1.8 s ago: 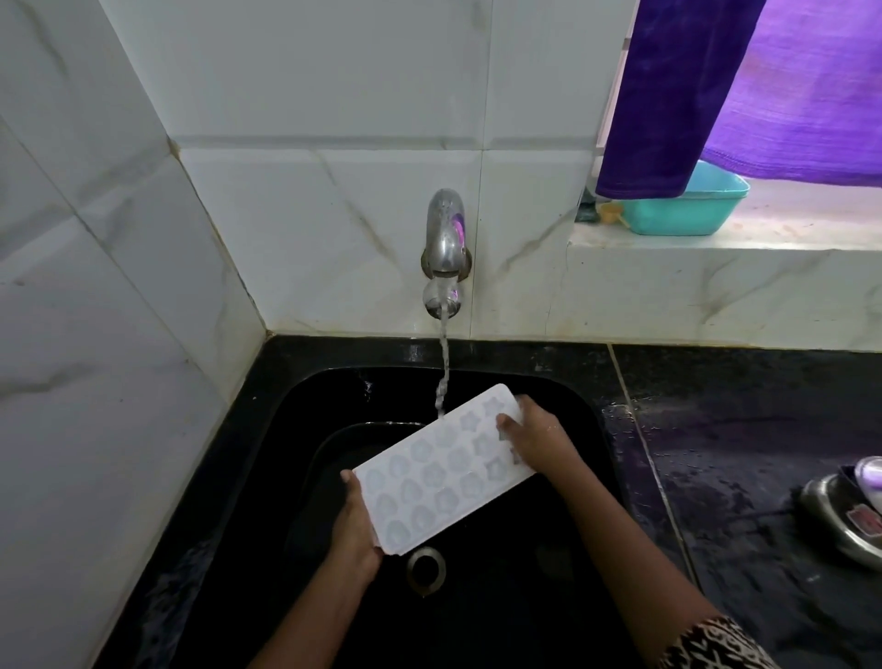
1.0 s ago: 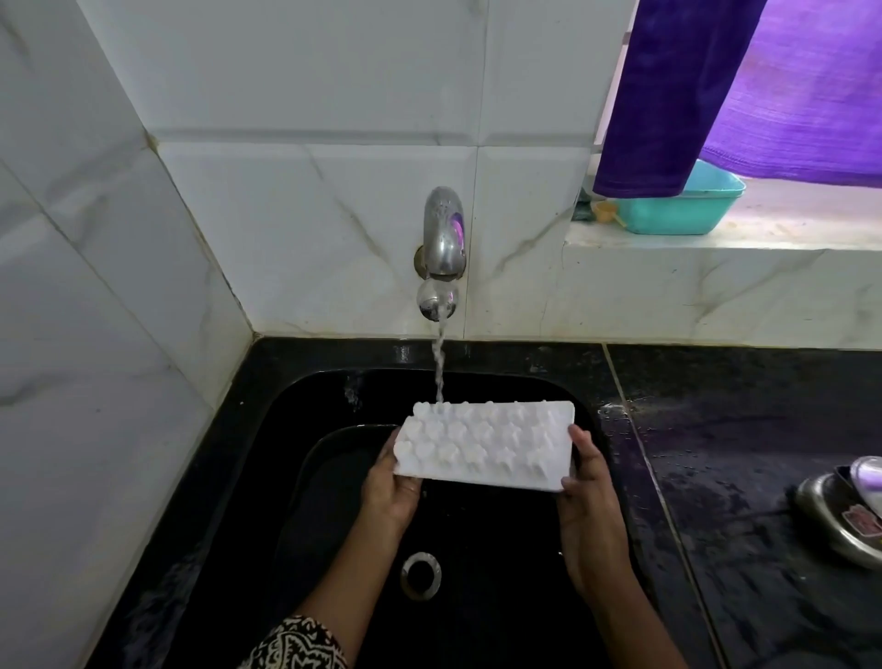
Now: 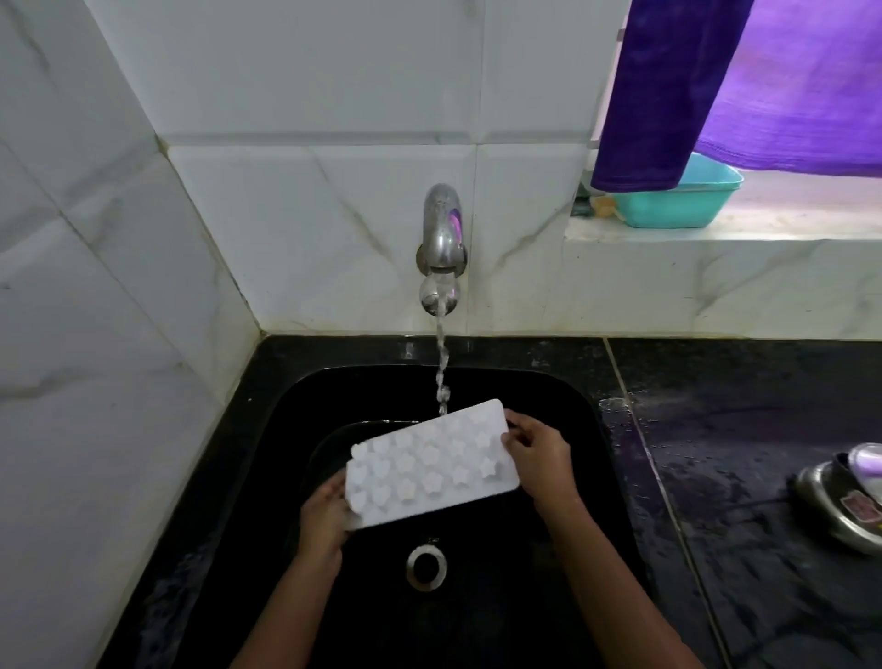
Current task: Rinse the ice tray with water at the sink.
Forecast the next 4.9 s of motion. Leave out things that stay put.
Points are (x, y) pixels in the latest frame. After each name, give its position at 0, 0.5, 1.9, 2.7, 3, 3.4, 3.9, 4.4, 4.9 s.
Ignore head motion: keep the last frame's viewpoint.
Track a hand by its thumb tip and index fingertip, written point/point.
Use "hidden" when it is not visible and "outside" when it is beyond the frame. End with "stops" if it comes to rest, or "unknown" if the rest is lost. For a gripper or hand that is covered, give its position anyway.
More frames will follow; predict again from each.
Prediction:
white ice tray: (431, 465) (524, 436) (487, 446) (386, 463) (407, 463) (448, 451) (460, 480) (429, 441) (422, 481)
left hand: (363, 505)/(362, 471) (438, 424)/(456, 429) (415, 465)/(415, 442) (318, 501)/(318, 471) (343, 501)/(340, 473) (356, 472)/(404, 487) (357, 493)/(369, 472) (336, 430)/(293, 383) (339, 477)/(333, 459)
right hand: (506, 434)/(507, 413) (605, 447)/(593, 434) (581, 420)/(578, 401) (458, 308)/(434, 340) (483, 435)/(478, 434) (520, 425)/(513, 395) (595, 459)/(573, 440) (516, 451)/(553, 405) (509, 483)/(548, 447)

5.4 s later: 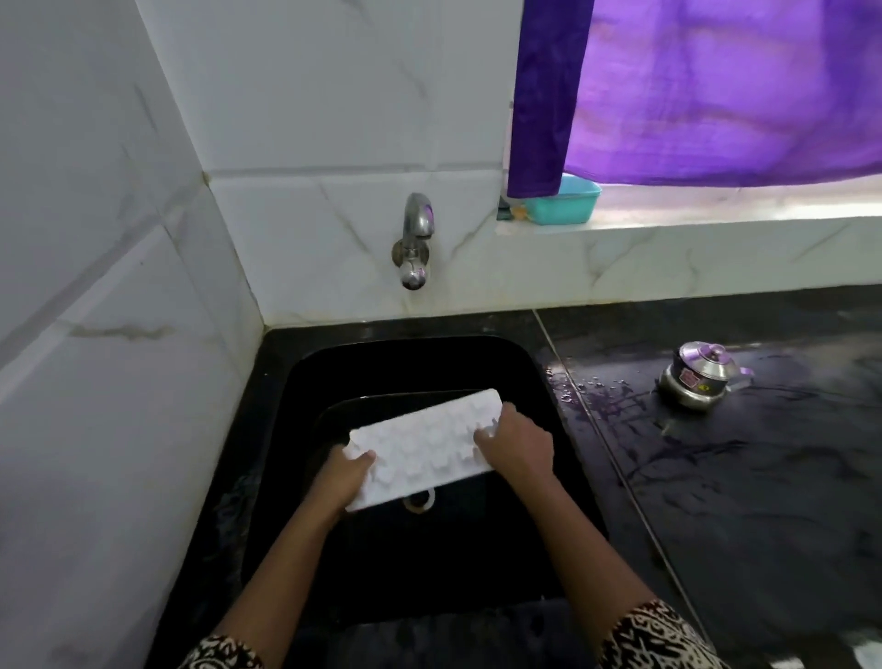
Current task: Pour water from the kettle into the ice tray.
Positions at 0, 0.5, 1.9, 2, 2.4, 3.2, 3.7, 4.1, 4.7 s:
white ice tray: (423, 448) (562, 414) (708, 474) (709, 473) (716, 476) (735, 472) (714, 475) stops
small steel kettle: (699, 375) (699, 375) (699, 375) (699, 375) (699, 375) (699, 375) (699, 375) (694, 377) (724, 385)
left hand: (370, 454)/(359, 457) (466, 401)/(472, 401) (734, 507)/(632, 450) (730, 505)/(634, 450) (674, 479)/(651, 419) (727, 491)/(631, 444) (741, 520)/(643, 447) stops
right hand: (477, 429)/(500, 423) (670, 379)/(647, 378) (804, 475)/(793, 460) (803, 475)/(794, 462) (822, 479)/(816, 493) (816, 444)/(803, 443) (776, 383)/(764, 376) (725, 364)/(738, 387) (758, 366)/(781, 373)

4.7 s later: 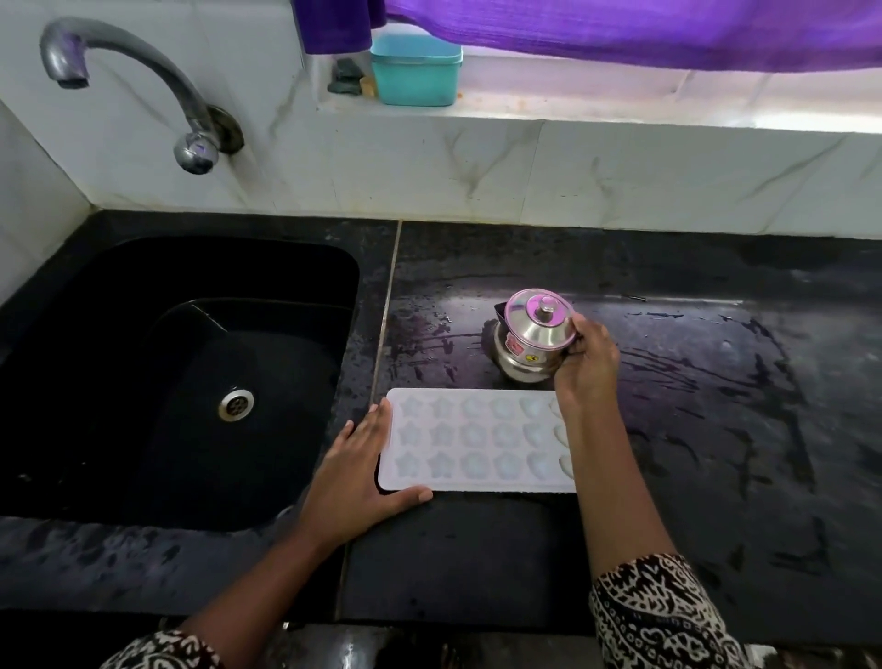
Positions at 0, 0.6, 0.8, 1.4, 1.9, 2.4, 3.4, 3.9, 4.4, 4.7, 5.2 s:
small steel kettle: (533, 335) (491, 374) (476, 381) (465, 381) (464, 381) (460, 382) (468, 381) (473, 377) (496, 381) (503, 387) (505, 386)
right hand: (568, 317)/(578, 329) (528, 345)/(543, 364) (510, 352)/(523, 373) (495, 348)/(505, 365) (490, 346)/(499, 361) (479, 341)/(491, 358) (494, 341)/(505, 357) (504, 341)/(509, 353) (533, 349)/(540, 359) stops

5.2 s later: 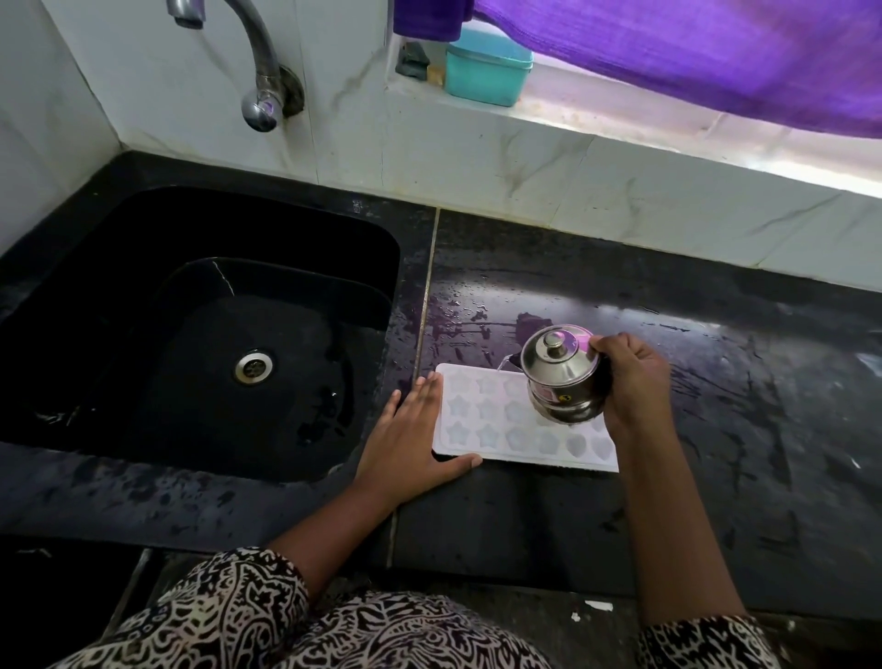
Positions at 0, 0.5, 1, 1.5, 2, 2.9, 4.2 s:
small steel kettle: (564, 371) (563, 370) (562, 368) (565, 362) (585, 370) (590, 377) (595, 374)
right hand: (591, 342)/(603, 354) (591, 338)/(597, 350) (593, 335)/(598, 345) (601, 338)/(611, 345) (618, 345)/(631, 355) (616, 349)/(627, 361) (623, 346)/(631, 356)

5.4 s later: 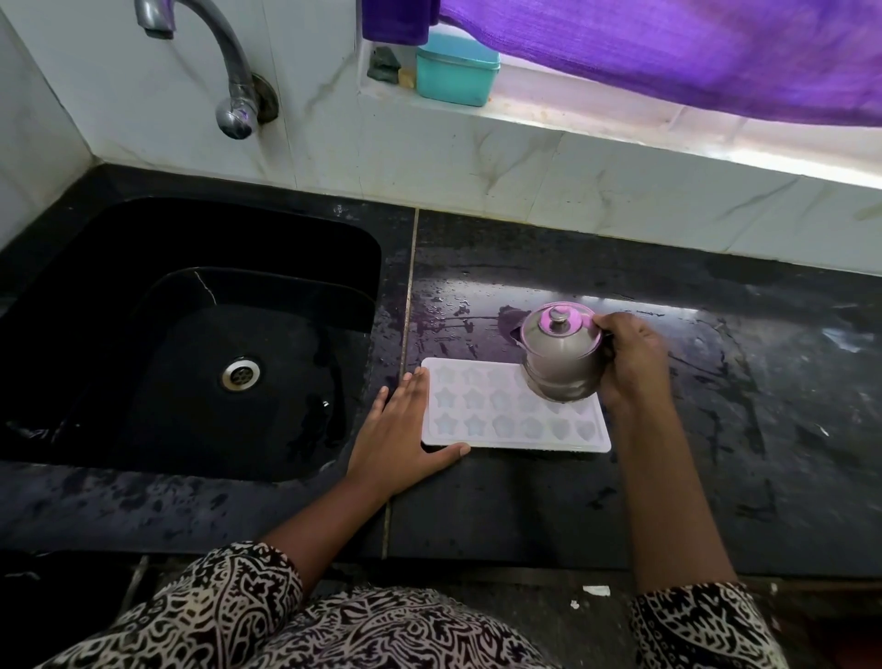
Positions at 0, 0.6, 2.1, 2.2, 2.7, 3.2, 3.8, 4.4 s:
small steel kettle: (561, 350) (552, 352) (611, 356) (610, 356) (606, 352) (607, 353) (611, 349) (612, 347)
left hand: (465, 443)/(421, 364) (464, 443)/(421, 363) (469, 425)/(423, 361) (478, 441)/(423, 361) stops
right hand: (591, 322)/(598, 325) (580, 319)/(585, 325) (633, 326)/(652, 338) (631, 324)/(650, 335) (623, 319)/(641, 329) (623, 316)/(643, 328) (631, 313)/(647, 324) (634, 312)/(644, 318)

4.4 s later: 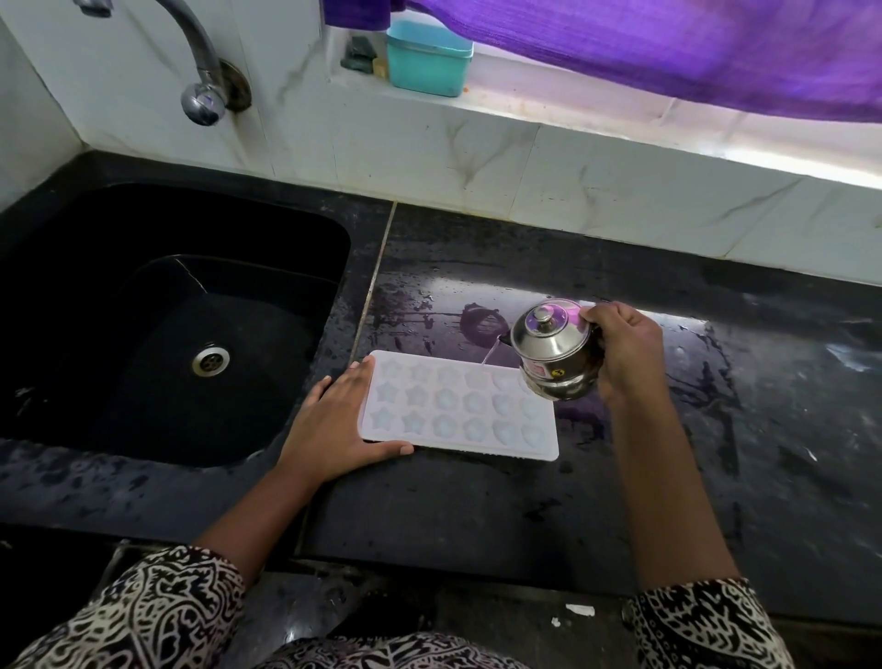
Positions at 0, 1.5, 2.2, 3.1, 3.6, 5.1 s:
small steel kettle: (555, 348) (577, 364) (584, 364) (589, 358) (599, 368) (605, 372)
right hand: (581, 311)/(588, 318) (602, 328)/(616, 341) (610, 325)/(623, 339) (621, 327)/(632, 331) (626, 337)/(641, 350) (630, 338)/(644, 351)

